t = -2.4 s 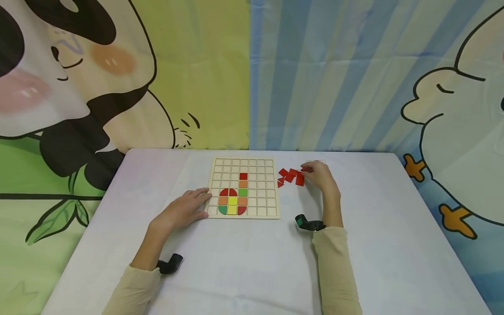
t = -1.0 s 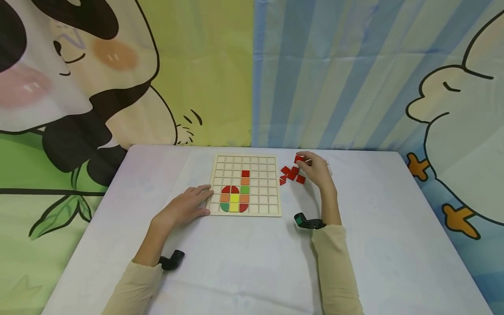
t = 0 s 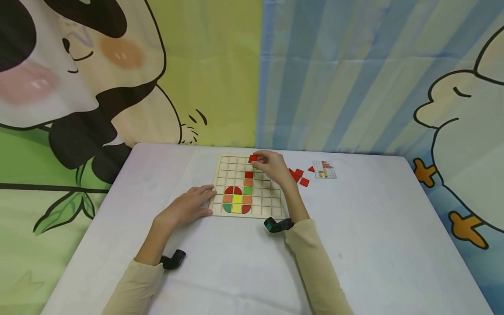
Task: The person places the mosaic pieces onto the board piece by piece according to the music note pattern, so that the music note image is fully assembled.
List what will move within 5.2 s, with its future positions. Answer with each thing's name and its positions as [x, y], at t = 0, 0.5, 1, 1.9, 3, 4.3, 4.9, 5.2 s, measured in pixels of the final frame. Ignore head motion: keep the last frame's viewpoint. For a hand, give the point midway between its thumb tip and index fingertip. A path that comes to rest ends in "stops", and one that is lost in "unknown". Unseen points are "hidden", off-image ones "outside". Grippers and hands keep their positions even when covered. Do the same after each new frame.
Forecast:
red square tile: [305, 182] [305, 182] [305, 182] [305, 182] hidden [302, 170] [290, 160] [271, 151]
right hand: [251, 159] [246, 164] [246, 165] [248, 168] [282, 155] [298, 173] [286, 161] [269, 154]

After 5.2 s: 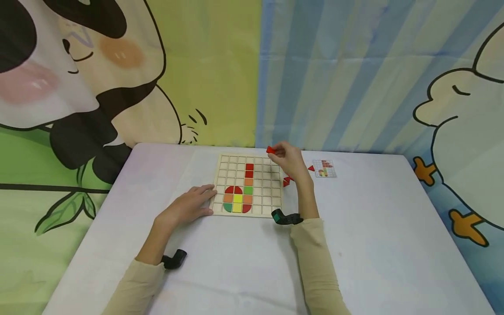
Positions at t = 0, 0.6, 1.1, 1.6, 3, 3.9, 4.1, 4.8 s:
red square tile: [271, 151] [252, 151] [251, 159] stops
red square tile: [299, 172] [299, 172] [299, 172] [299, 172] [299, 172] [299, 171] [299, 171] [296, 160]
right hand: [269, 153] [247, 153] [247, 159] [247, 160] [300, 162] [297, 172] [297, 172] [292, 162]

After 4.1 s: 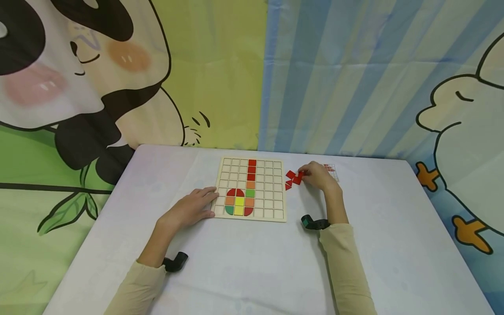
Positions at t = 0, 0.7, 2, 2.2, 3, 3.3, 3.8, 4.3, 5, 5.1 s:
red square tile: [301, 174] [298, 163] [260, 171] stops
red square tile: [297, 180] [297, 180] [297, 180] [297, 180] [297, 180] [297, 180] [297, 180] [296, 180] [301, 171] [299, 167]
right hand: [299, 175] [294, 165] [257, 171] [258, 171] [259, 170] [284, 164] [305, 172] [297, 180] [298, 174] [297, 170]

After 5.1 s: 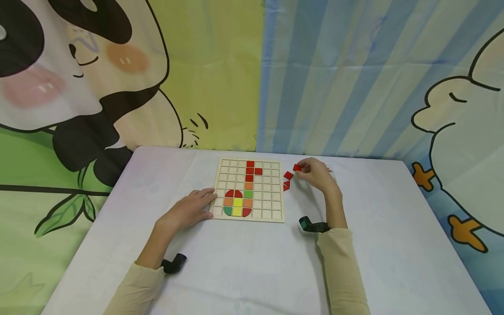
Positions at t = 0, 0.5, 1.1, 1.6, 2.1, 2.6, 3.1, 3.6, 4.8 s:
red square tile: [297, 168] [276, 167] [259, 177] stops
right hand: [294, 171] [274, 169] [256, 178] [255, 179] [256, 180] [257, 180] [301, 168] [292, 173] [286, 175]

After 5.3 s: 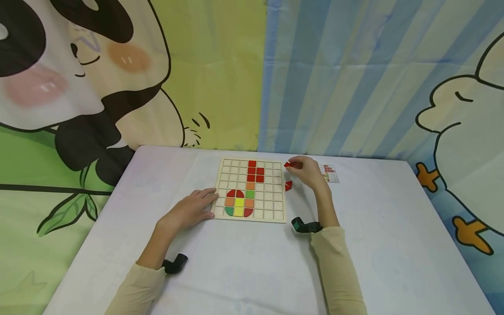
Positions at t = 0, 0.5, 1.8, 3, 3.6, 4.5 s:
red square tile: [288, 164] [270, 176] stops
right hand: [285, 166] [267, 176] [267, 181] [313, 171] [309, 176] [305, 175]

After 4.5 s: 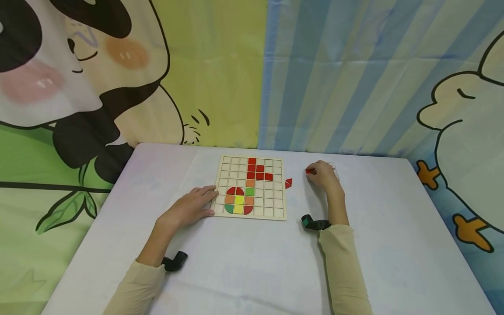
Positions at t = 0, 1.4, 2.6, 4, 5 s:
red triangle tile: [310, 171] [282, 170] [283, 173] [277, 177] [276, 178]
right hand: [305, 173] [277, 173] [277, 177] [274, 178] [296, 171]

